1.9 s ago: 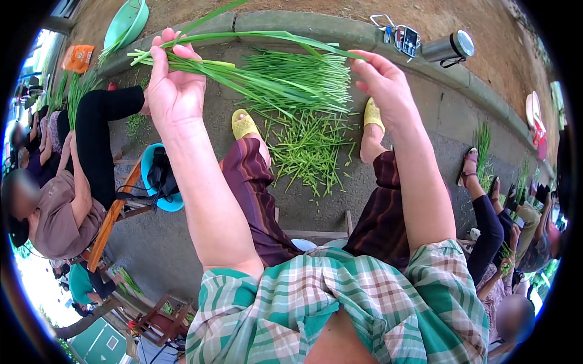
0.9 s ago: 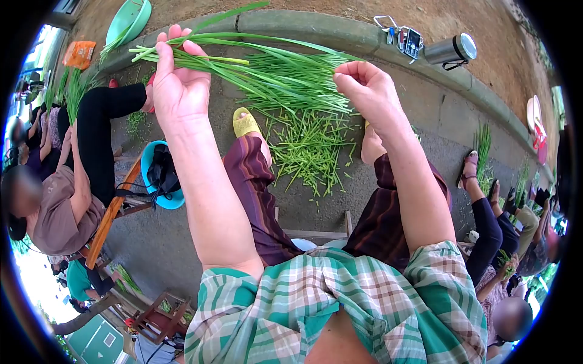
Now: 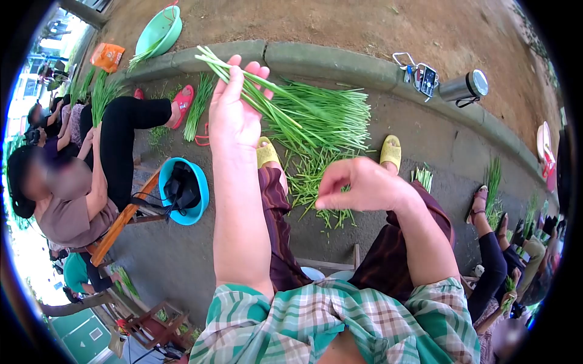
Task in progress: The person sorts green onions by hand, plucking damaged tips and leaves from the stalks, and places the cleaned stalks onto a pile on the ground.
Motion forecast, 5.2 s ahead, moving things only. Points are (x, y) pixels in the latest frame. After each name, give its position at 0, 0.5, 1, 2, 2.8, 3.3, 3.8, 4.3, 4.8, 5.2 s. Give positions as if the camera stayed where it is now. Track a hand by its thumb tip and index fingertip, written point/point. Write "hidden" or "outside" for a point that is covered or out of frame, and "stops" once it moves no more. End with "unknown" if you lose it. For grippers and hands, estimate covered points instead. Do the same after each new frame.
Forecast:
bunch of green onions: (266, 102) (321, 115) (332, 116) (342, 114) (332, 117) (340, 124) (333, 124) (340, 133) stops
left hand: (233, 66)/(235, 59) (303, 73)/(309, 64) (299, 68)/(317, 61) (309, 75)/(320, 67) (343, 100)/(346, 85) (359, 112)/(363, 102) (353, 106)/(355, 99) (349, 97)/(354, 97) (350, 100)/(350, 99) (344, 97)/(345, 98)
right hand: (322, 204)/(326, 197) (353, 108)/(354, 102) (342, 108)/(326, 117) (351, 105)/(330, 121) (363, 97)/(367, 90) (356, 102)/(359, 99) (368, 96)/(368, 89) (360, 105)/(358, 103) (356, 111)/(357, 107) (359, 101)/(357, 102)

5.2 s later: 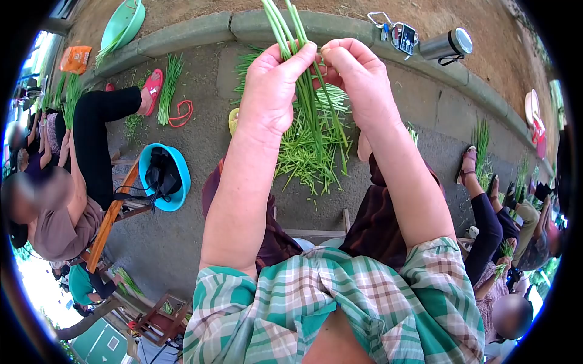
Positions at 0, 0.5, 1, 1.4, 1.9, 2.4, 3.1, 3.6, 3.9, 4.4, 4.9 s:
bunch of green onions: (308, 86) (233, 66) (236, 65) (232, 61) (233, 63) (296, 74) (340, 103) (269, 84) (264, 86) (323, 84) (353, 86)
left hand: (310, 48)/(311, 48) (184, 42)/(191, 37) (174, 43)/(183, 38) (179, 41)/(186, 35) (170, 44)/(178, 39) (299, 41)/(313, 38) (360, 89)/(369, 89) (313, 79)/(315, 72) (317, 85)/(319, 80) (344, 72)/(351, 78) (352, 71)/(363, 82)
right hand: (328, 50)/(325, 52) (358, 47)/(344, 42) (327, 81)/(325, 82) (307, 90)/(305, 90) (339, 56)/(336, 60) (355, 34)/(344, 36) (370, 30)/(349, 35) (366, 41)/(368, 15) (339, 83)/(340, 74) (351, 49)/(337, 51) (399, 31)/(376, 36)

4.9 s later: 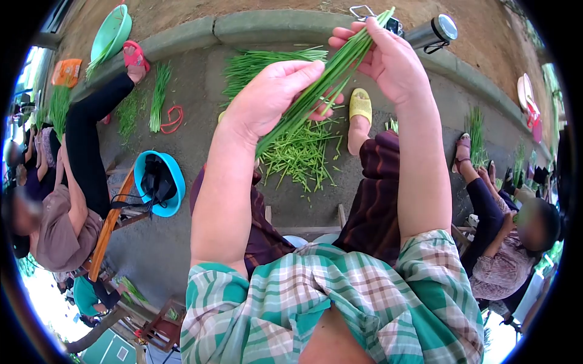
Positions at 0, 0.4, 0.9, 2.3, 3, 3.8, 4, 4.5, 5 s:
bunch of green onions: (326, 80) (414, 60) (428, 171) hidden hidden hidden hidden hidden hidden
left hand: (321, 66)/(335, 75) (311, 62)/(313, 66) (338, 111)/(337, 106) (334, 174)/(334, 137) (321, 165)/(323, 132) (324, 151)/(322, 123) (326, 168)/(331, 140) (327, 162)/(331, 137) (334, 150)/(332, 127)
right hand: (370, 20)/(348, 28) (478, 47)/(461, 40) (426, 151)/(430, 156) (302, 89)/(303, 89) (317, 84)/(317, 81) (316, 88)/(317, 84) (311, 94)/(315, 90) (307, 87)/(314, 83) (302, 107)/(307, 113)

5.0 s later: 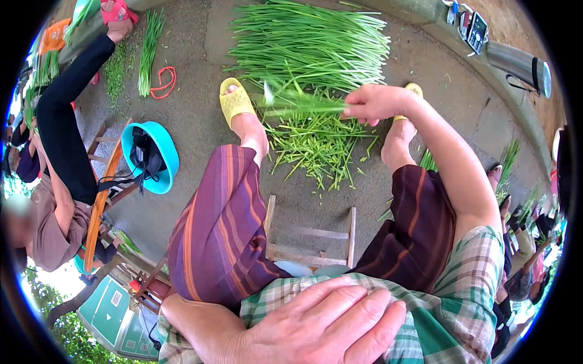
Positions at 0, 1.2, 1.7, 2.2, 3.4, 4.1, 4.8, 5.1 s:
bunch of green onions: (310, 106) (401, 82) (238, 156) hidden (65, 57) (139, 119) outside (494, 309)
left hand: (387, 318)/(405, 301) (438, 247)/(438, 193) (380, 296)/(433, 189) (102, 164)/(244, 111) (262, 358)/(390, 250) (268, 323)/(351, 252) (327, 352)/(399, 290) (363, 357)/(408, 300)
right hand: (343, 108)/(347, 114) (449, 183)/(419, 174) (311, 284)/(312, 221) (393, 227)/(403, 95) (539, 239)/(546, 198) (525, 228)/(534, 194) unknown

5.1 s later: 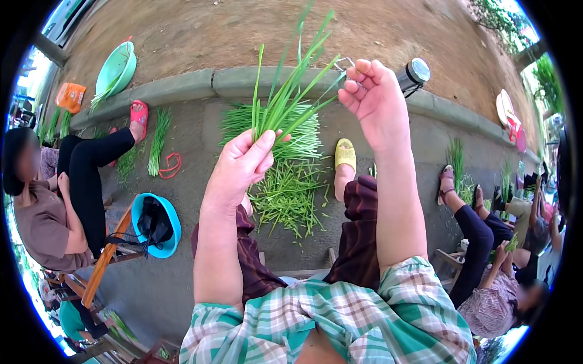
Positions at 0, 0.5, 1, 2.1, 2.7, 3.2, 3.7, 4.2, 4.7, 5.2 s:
bunch of green onions: (276, 111) (286, 112) (252, 107) (284, 113) (293, 128) (293, 128) (281, 124) (294, 128) (296, 130) (287, 128)
left hand: (270, 134)/(282, 135) (274, 139)/(286, 139) (247, 127)/(263, 132) (270, 134)/(286, 145) (278, 147)/(290, 160) (277, 153)/(289, 167) (265, 143)/(279, 156) (277, 150)/(287, 165) (275, 153)/(284, 168) (270, 149)/(280, 162)
right hand: (370, 64)/(361, 65) (354, 71)/(345, 69) (340, 98)/(337, 94) (358, 81)/(355, 80) (384, 61)/(376, 65) (369, 74)/(360, 64) (358, 88)/(355, 84) (384, 67)/(379, 67) (383, 69)/(374, 62) (371, 76)/(371, 74)

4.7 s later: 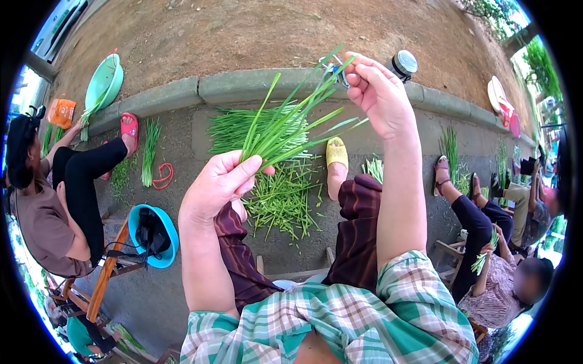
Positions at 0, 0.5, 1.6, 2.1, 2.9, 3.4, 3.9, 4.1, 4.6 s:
bunch of green onions: (275, 135) (267, 133) (252, 120) (248, 129) (254, 126) (220, 115) (271, 123) (294, 123) (289, 118)
left hand: (256, 159)/(267, 173) (252, 155)/(262, 168) (243, 139)/(237, 137) (243, 143)/(236, 139) (249, 143)/(245, 144) (215, 122)/(239, 129) (264, 139)/(275, 148) (293, 163)/(289, 164) (285, 146)/(290, 149)
right hand: (363, 64)/(353, 58) (351, 72)/(351, 70) (312, 87)/(305, 93) (300, 103)/(299, 97) (340, 68)/(335, 66) (276, 134)/(274, 140) (271, 124)/(258, 125) (296, 97)/(279, 107) (290, 101)/(270, 109)

